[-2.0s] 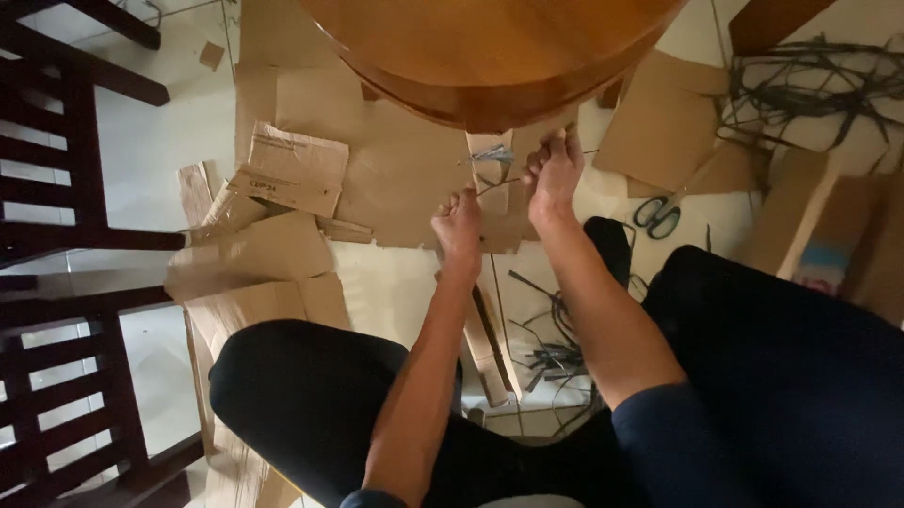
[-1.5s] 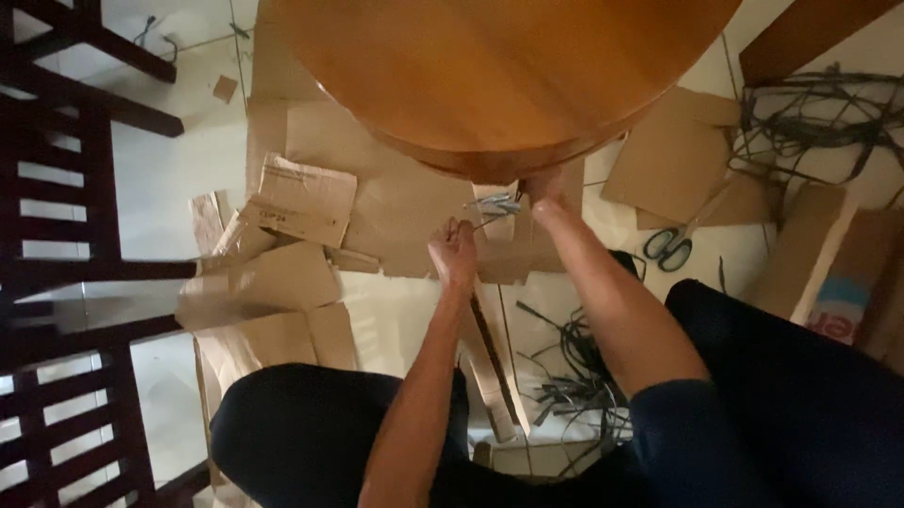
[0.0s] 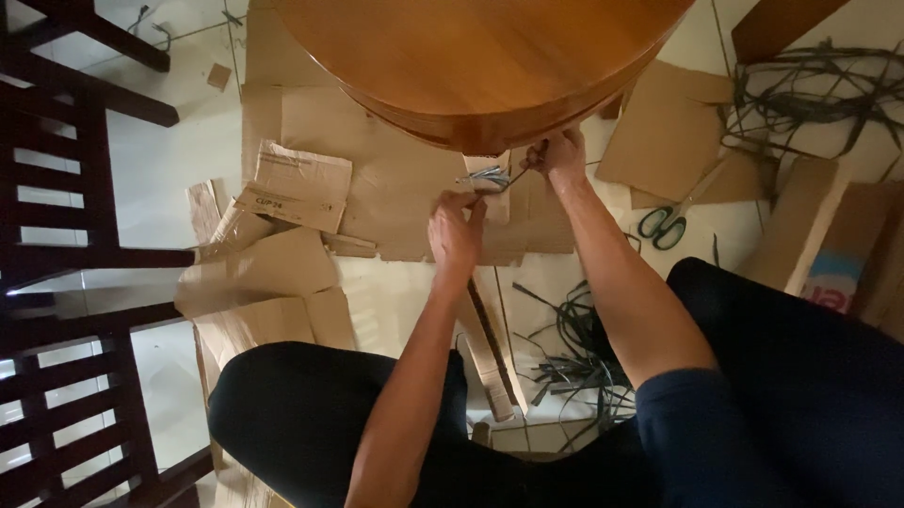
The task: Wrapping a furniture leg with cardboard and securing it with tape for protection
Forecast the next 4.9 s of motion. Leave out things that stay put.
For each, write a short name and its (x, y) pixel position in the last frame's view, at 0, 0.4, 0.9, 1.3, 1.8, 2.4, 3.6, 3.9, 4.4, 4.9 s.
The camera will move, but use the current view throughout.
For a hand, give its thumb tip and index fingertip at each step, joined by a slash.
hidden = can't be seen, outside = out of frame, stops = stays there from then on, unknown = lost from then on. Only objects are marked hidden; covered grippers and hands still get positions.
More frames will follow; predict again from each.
left hand: (483, 203)/(480, 201) (487, 207)/(487, 204) (483, 203)/(488, 201) (486, 194)/(492, 198) (493, 188)/(487, 192) (487, 203)/(496, 199) (492, 192)/(493, 194) (490, 194)/(485, 191) (487, 196)/(491, 197) (479, 201)/(482, 236)
right hand: (549, 130)/(540, 125) (572, 124)/(574, 122) (507, 193)/(517, 199) (503, 201)/(503, 206) (514, 202)/(512, 203) (483, 216)/(480, 216) (501, 203)/(499, 209) (495, 197)/(495, 207) (535, 182)/(541, 186) (536, 173)/(547, 205)

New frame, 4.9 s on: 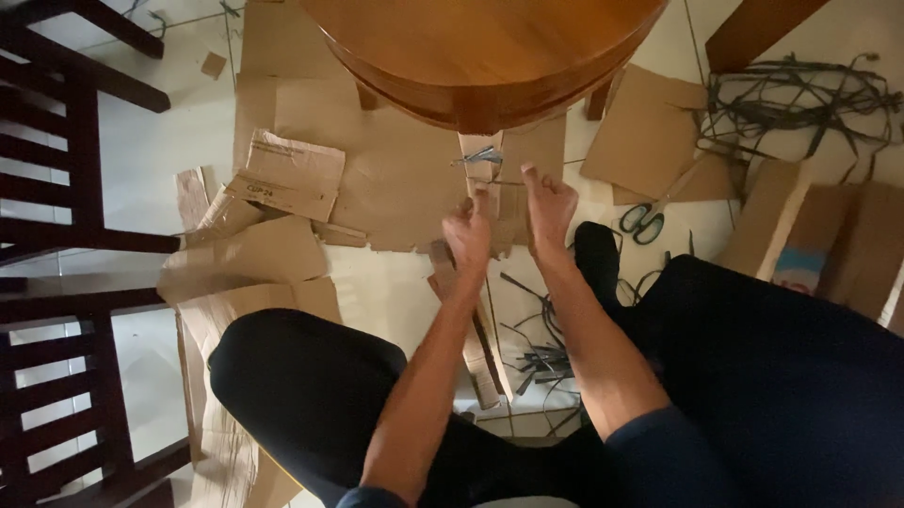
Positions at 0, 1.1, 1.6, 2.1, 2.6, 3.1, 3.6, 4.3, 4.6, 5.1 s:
left hand: (476, 190)/(478, 224) (482, 195)/(476, 194) (485, 200)/(486, 196) (494, 196)/(495, 197) (485, 194)/(489, 195) (496, 192)/(484, 193) (492, 188)/(491, 199) (492, 186)/(487, 190) (491, 186)/(481, 193) (494, 185)/(488, 183)
right hand: (531, 166)/(540, 197) (518, 120)/(518, 136) (512, 124)/(516, 134) (517, 155)/(522, 148) (498, 194)/(496, 201) (499, 205)/(492, 201) (512, 188)/(507, 193) (498, 177)/(502, 191) (498, 172)/(504, 201) (498, 171)/(495, 188)

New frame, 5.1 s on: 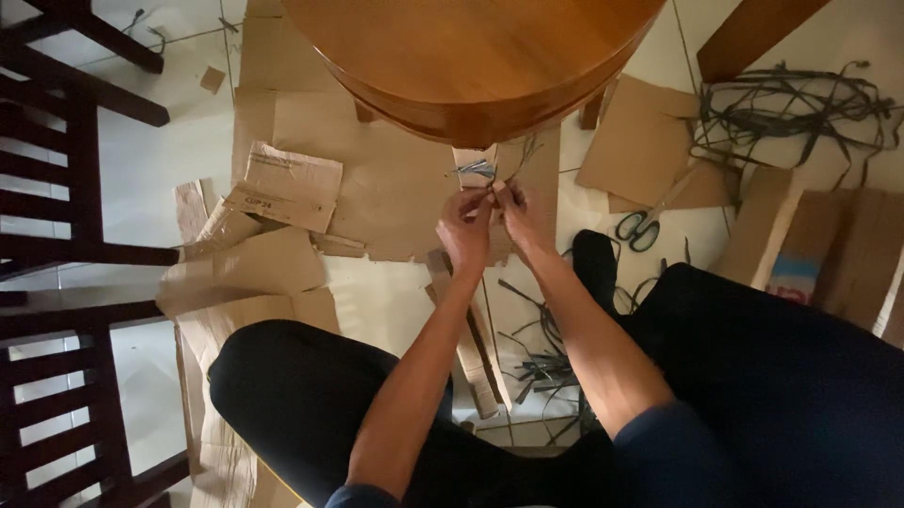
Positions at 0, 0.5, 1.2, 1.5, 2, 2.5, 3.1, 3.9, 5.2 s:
short gray plastic string: (525, 296) (525, 296) (525, 296) (525, 296) (523, 298) (528, 289) (507, 242) (472, 207) (457, 180)
left hand: (491, 197)/(485, 195) (469, 199)/(463, 197) (461, 218)/(454, 216) (462, 222)/(456, 221) (459, 227)/(452, 223) (463, 247)/(468, 248) (482, 222)/(491, 231) (486, 221)/(476, 196) (449, 182)/(450, 182)
right hand: (495, 182)/(492, 199) (508, 170)/(504, 182) (540, 249)/(538, 251) (537, 248)/(533, 246) (509, 285)/(526, 281) (524, 285)/(530, 279) (525, 246)/(520, 256) (496, 198)/(488, 184) (468, 208)/(474, 180)

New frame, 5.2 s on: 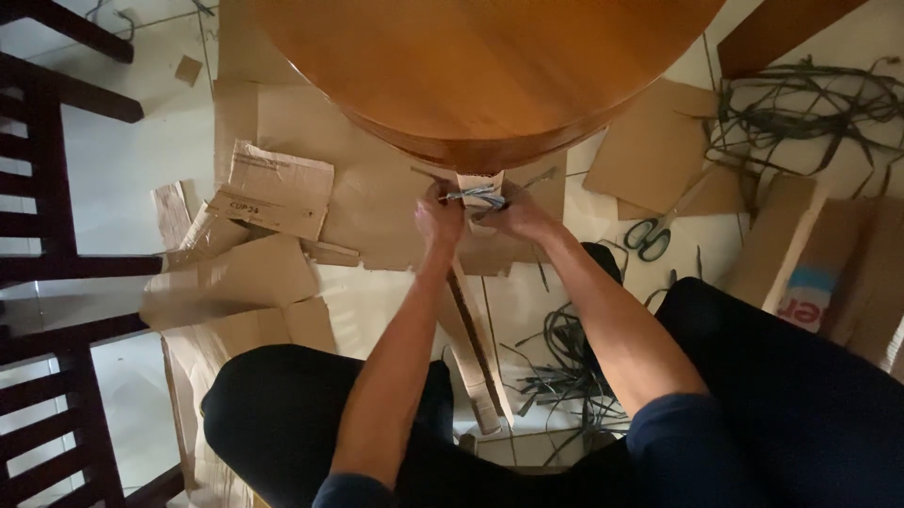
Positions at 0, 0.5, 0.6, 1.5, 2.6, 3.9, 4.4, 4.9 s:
short gray plastic string: (466, 202) (476, 214) (483, 211) (480, 218) (486, 232) (483, 212) (482, 213) (475, 208)
left hand: (454, 191)/(455, 190) (459, 210)/(464, 212) (461, 212)/(466, 213) (474, 215)/(477, 212) (480, 234)/(471, 236) (478, 206)/(466, 215) (475, 214)/(468, 219) (476, 220)/(469, 212)
right hand: (475, 224)/(480, 191) (504, 203)/(503, 220) (503, 211)/(501, 216) (496, 221)/(493, 221) (491, 221)/(487, 229) (486, 214)/(491, 211) (487, 215)/(485, 211) (482, 224)/(477, 203)

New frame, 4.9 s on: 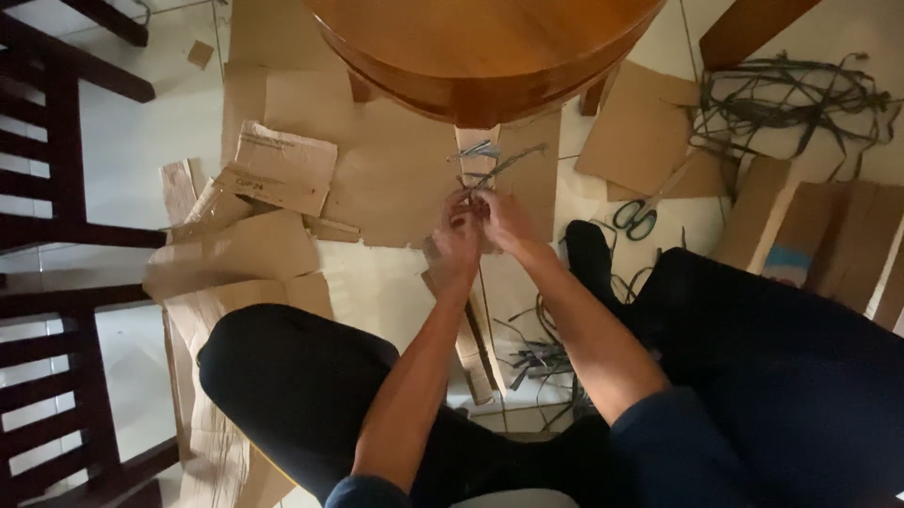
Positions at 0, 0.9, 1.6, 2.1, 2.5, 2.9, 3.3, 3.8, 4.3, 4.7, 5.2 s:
short gray plastic string: (470, 198) (475, 202) (480, 206) (490, 198) (484, 201) (482, 193) (482, 187) (482, 183) (488, 191) stops
left hand: (471, 206)/(464, 200) (471, 205)/(474, 204) (460, 198)/(468, 196) (487, 201)/(487, 219) (461, 206)/(461, 214) (445, 195)/(454, 198) (438, 196)/(439, 205) (467, 190)/(463, 197) (482, 201)/(479, 204) (477, 196)/(476, 204) (485, 197)/(483, 201)
right hand: (477, 214)/(472, 193) (486, 215)/(480, 205) (488, 208)/(488, 206) (492, 194)/(505, 194) (494, 200)/(490, 199) (504, 181)/(502, 191) (503, 176)/(506, 178) (507, 174)/(498, 184) (507, 172)/(505, 183) (495, 202)/(495, 206) (492, 195)/(490, 194)

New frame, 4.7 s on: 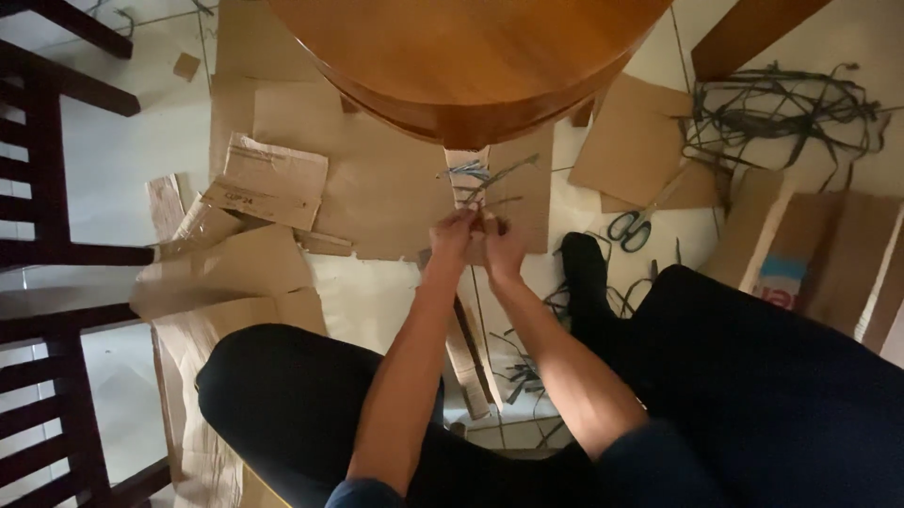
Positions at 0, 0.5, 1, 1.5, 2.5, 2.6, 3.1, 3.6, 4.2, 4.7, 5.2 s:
dark plastic string piece: hidden hidden hidden hidden hidden hidden hidden hidden hidden (544, 289) (487, 239)
left hand: (472, 211)/(472, 218) (480, 212)/(479, 215) (476, 212)/(484, 219) (469, 211)/(472, 224) (470, 215)/(470, 218) (470, 213)/(471, 219) (465, 211)/(471, 224) (451, 220)/(449, 217) (448, 230)/(448, 232) (452, 238)/(455, 241) (489, 230)/(490, 238)
right hand: (490, 218)/(490, 222) (488, 213)/(485, 212) (482, 213)/(481, 211) (478, 222)/(474, 212) (478, 207)/(482, 210) (478, 207)/(481, 212) (486, 192)/(507, 191) (515, 216)/(520, 214) (539, 286)/(543, 278) (531, 300)/(531, 297) (493, 238)/(501, 242)

